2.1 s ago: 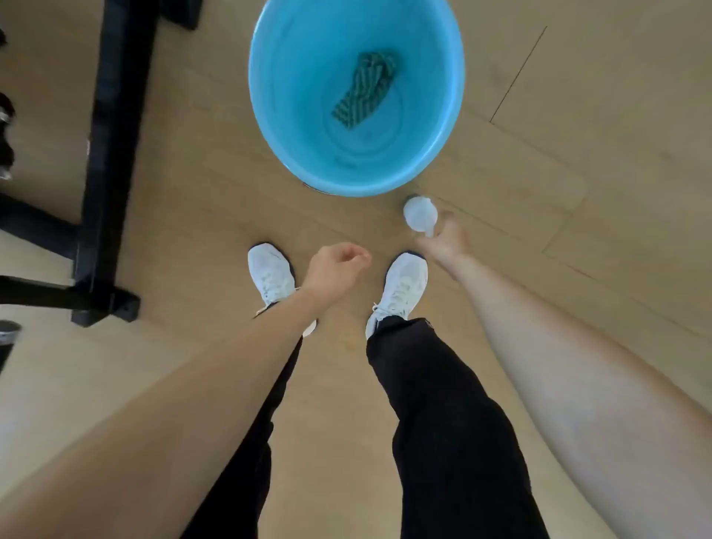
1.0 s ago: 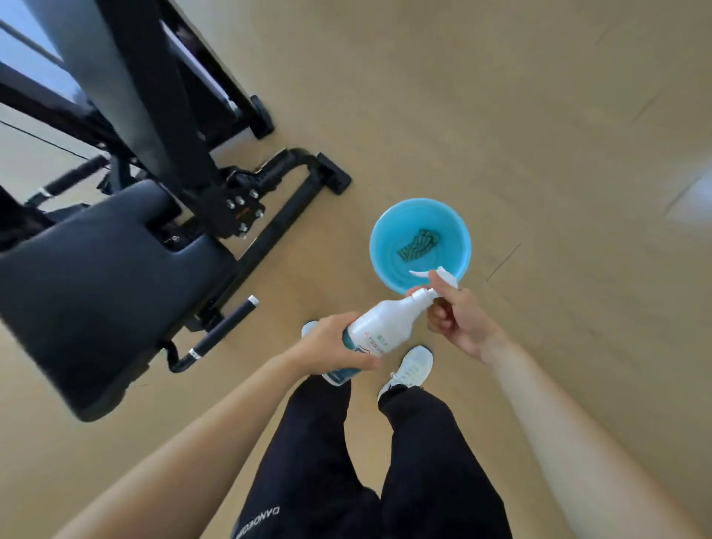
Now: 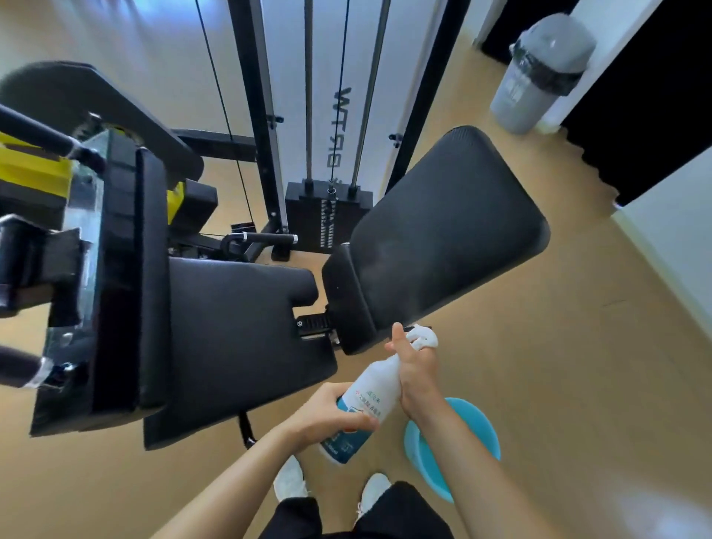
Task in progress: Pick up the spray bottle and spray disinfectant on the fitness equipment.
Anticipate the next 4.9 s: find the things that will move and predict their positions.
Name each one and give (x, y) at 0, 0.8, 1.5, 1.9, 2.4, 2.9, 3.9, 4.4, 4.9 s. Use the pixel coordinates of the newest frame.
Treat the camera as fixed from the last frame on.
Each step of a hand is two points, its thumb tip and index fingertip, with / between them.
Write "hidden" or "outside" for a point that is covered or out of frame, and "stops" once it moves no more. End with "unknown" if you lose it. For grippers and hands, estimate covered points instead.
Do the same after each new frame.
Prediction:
white spray bottle with teal label: (373, 395) (394, 331) (379, 345) (344, 357) (336, 365) (294, 357) (287, 351) (290, 334) (306, 315)
left hand: (378, 423)/(371, 409) (399, 349)/(394, 343) (379, 362)/(378, 355) (345, 365)/(343, 365) (339, 371)/(337, 374) (304, 361)/(302, 365) (311, 352)/(295, 355) (301, 335)/(290, 348) (315, 314)/(307, 325)
right hand: (397, 324)/(397, 333) (408, 273)/(409, 279) (395, 285)/(401, 295) (357, 307)/(359, 317) (357, 319)/(355, 328) (283, 303)/(287, 310) (241, 323)/(248, 320) (262, 297)/(269, 297) (278, 282)/(287, 283)

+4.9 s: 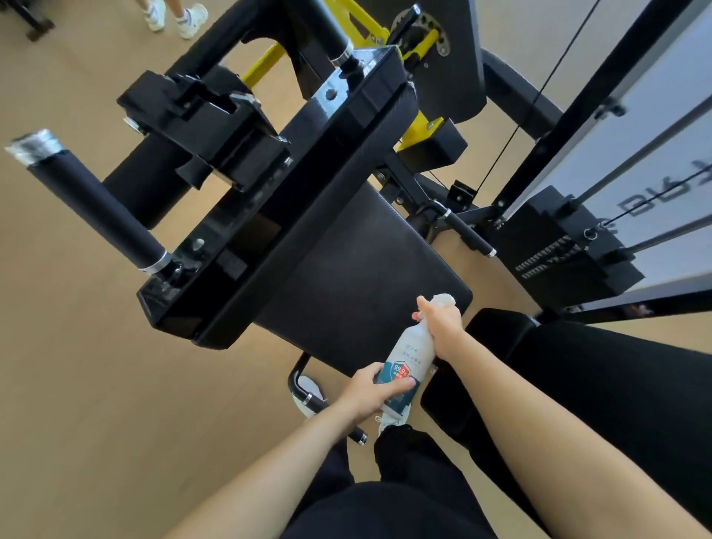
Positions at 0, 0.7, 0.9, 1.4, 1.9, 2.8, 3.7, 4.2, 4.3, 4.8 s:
white spray bottle with teal label: (409, 358) (470, 282) (474, 287) (468, 304) (393, 364) (206, 515) outside outside outside outside
left hand: (411, 377)/(399, 370) (463, 302)/(452, 293) (469, 306)/(458, 297) (458, 326)/(450, 314) (376, 403)/(381, 386) outside/(195, 528) outside/(234, 516) (232, 532)/(225, 533) (244, 526)/(246, 515) (279, 497)/(276, 489)
right hand: (419, 299)/(429, 304) (486, 238)/(493, 241) (482, 241)/(493, 248) (483, 257)/(498, 266) (411, 311)/(416, 305) (247, 475)/(251, 475) outside/(238, 514) outside outside outside/(253, 529)

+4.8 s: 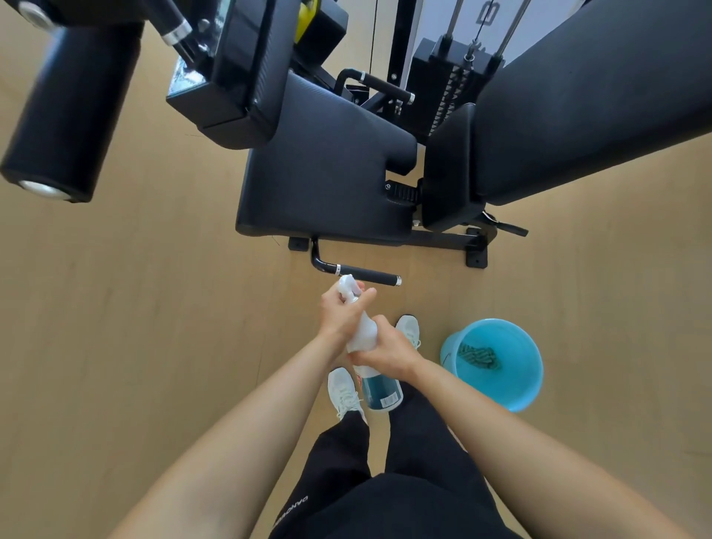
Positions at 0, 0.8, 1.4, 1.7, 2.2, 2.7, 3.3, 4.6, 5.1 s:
white spray bottle with teal label: (368, 350) (380, 291) (387, 348) (389, 366) (376, 376) (317, 321) (303, 229) (393, 78) (398, 28)
left hand: (371, 291)/(365, 293) (383, 235)/(377, 241) (384, 287)/(373, 298) (387, 304)/(374, 313) (375, 311)/(361, 322) (303, 250)/(295, 261) (277, 142)/(268, 168) outside/(353, 5) outside
right hand: (349, 358)/(364, 336) (361, 299)/(375, 278) (367, 356)/(381, 332) (366, 374)/(383, 350) (354, 386)/(369, 360) (291, 350)/(308, 300) (284, 258)/(282, 212) (381, 70)/(359, 61) (388, 7)/(369, 19)

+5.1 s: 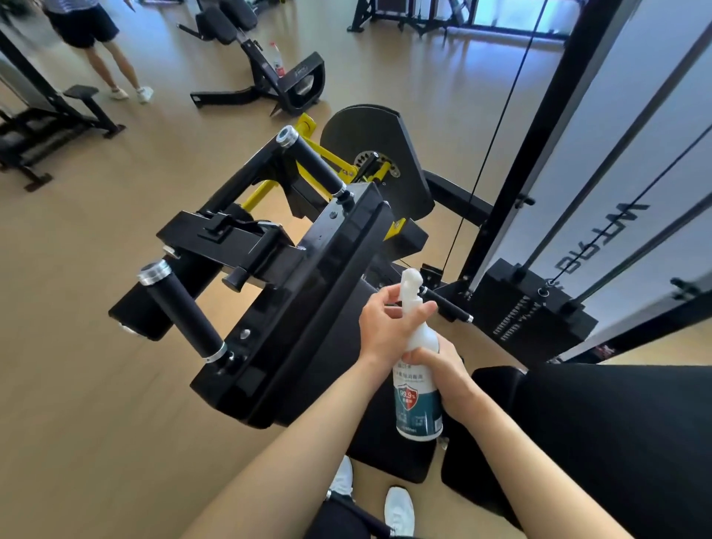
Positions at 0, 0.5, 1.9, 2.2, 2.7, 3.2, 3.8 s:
white spray bottle with teal label: (416, 367) (409, 331) (356, 346) (318, 406) (272, 455) (228, 473) (75, 468)
left hand: (432, 305)/(411, 290) (423, 267)/(397, 251) (327, 290)/(323, 280) (280, 359)/(270, 342) (229, 409)/(224, 389) (200, 423)/(214, 396) (37, 476)/(107, 440)
right hand: (405, 359)/(397, 339) (391, 327)/(390, 301) (328, 363)/(335, 323) (293, 436)/(293, 383) (247, 488)/(255, 434) (200, 503)/(226, 451) (22, 478)/(84, 431)

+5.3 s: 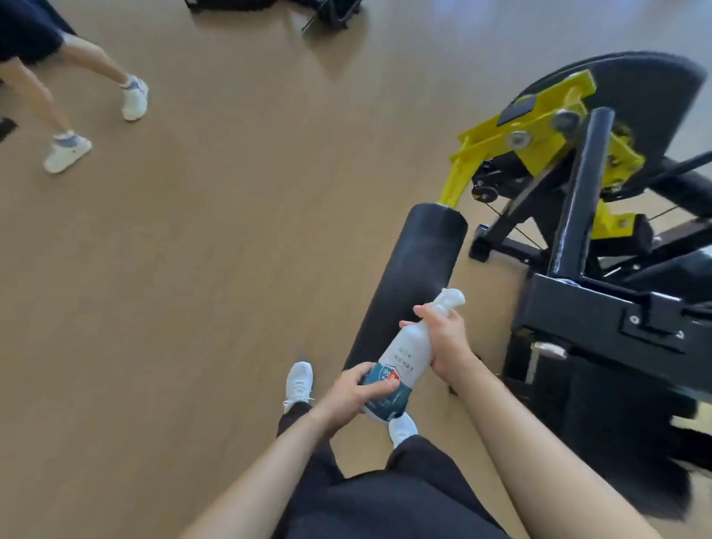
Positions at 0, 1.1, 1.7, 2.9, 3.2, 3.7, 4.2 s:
white spray bottle with teal label: (405, 358) (412, 406) (419, 374) (343, 447) (368, 386) (377, 370) (379, 333)
black cylindrical roller pad: (407, 291) (407, 291) (403, 295) (390, 282) (388, 280) (389, 277) (393, 275)
left hand: (398, 382)/(392, 376) (320, 338)/(328, 325) (364, 360)/(394, 328) (334, 343)/(376, 334) (332, 316)/(356, 305) (364, 328)/(402, 304) (365, 323)/(405, 310)
right hand: (415, 309)/(423, 311) (420, 346)/(430, 343) (425, 316)/(427, 323) (364, 384)/(371, 388) (383, 322)/(394, 327) (393, 307)/(406, 307) (385, 269)/(396, 269)

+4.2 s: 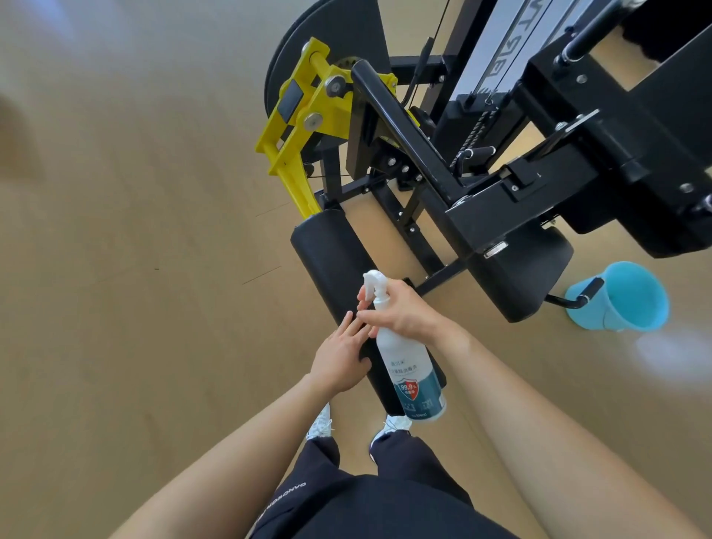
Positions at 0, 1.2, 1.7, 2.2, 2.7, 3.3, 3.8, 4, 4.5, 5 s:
white spray bottle with teal label: (405, 356) (454, 445) (404, 381) (397, 360) (440, 427) (482, 481) (585, 478) (641, 478) outside outside
left hand: (367, 355)/(381, 315) (367, 372)/(378, 328) (340, 387)/(337, 347) (350, 362)/(352, 311) (344, 378)/(356, 335) (391, 381)/(406, 342) (441, 403)/(426, 365) (500, 400)/(481, 376) (711, 440)/(708, 418) outside
right hand: (356, 310)/(360, 300) (407, 392)/(421, 390) (358, 335)/(371, 339) (345, 318)/(356, 320) (396, 381)/(408, 380) (439, 424)/(451, 426) (559, 425)/(566, 419) (619, 425)/(624, 420) outside outside

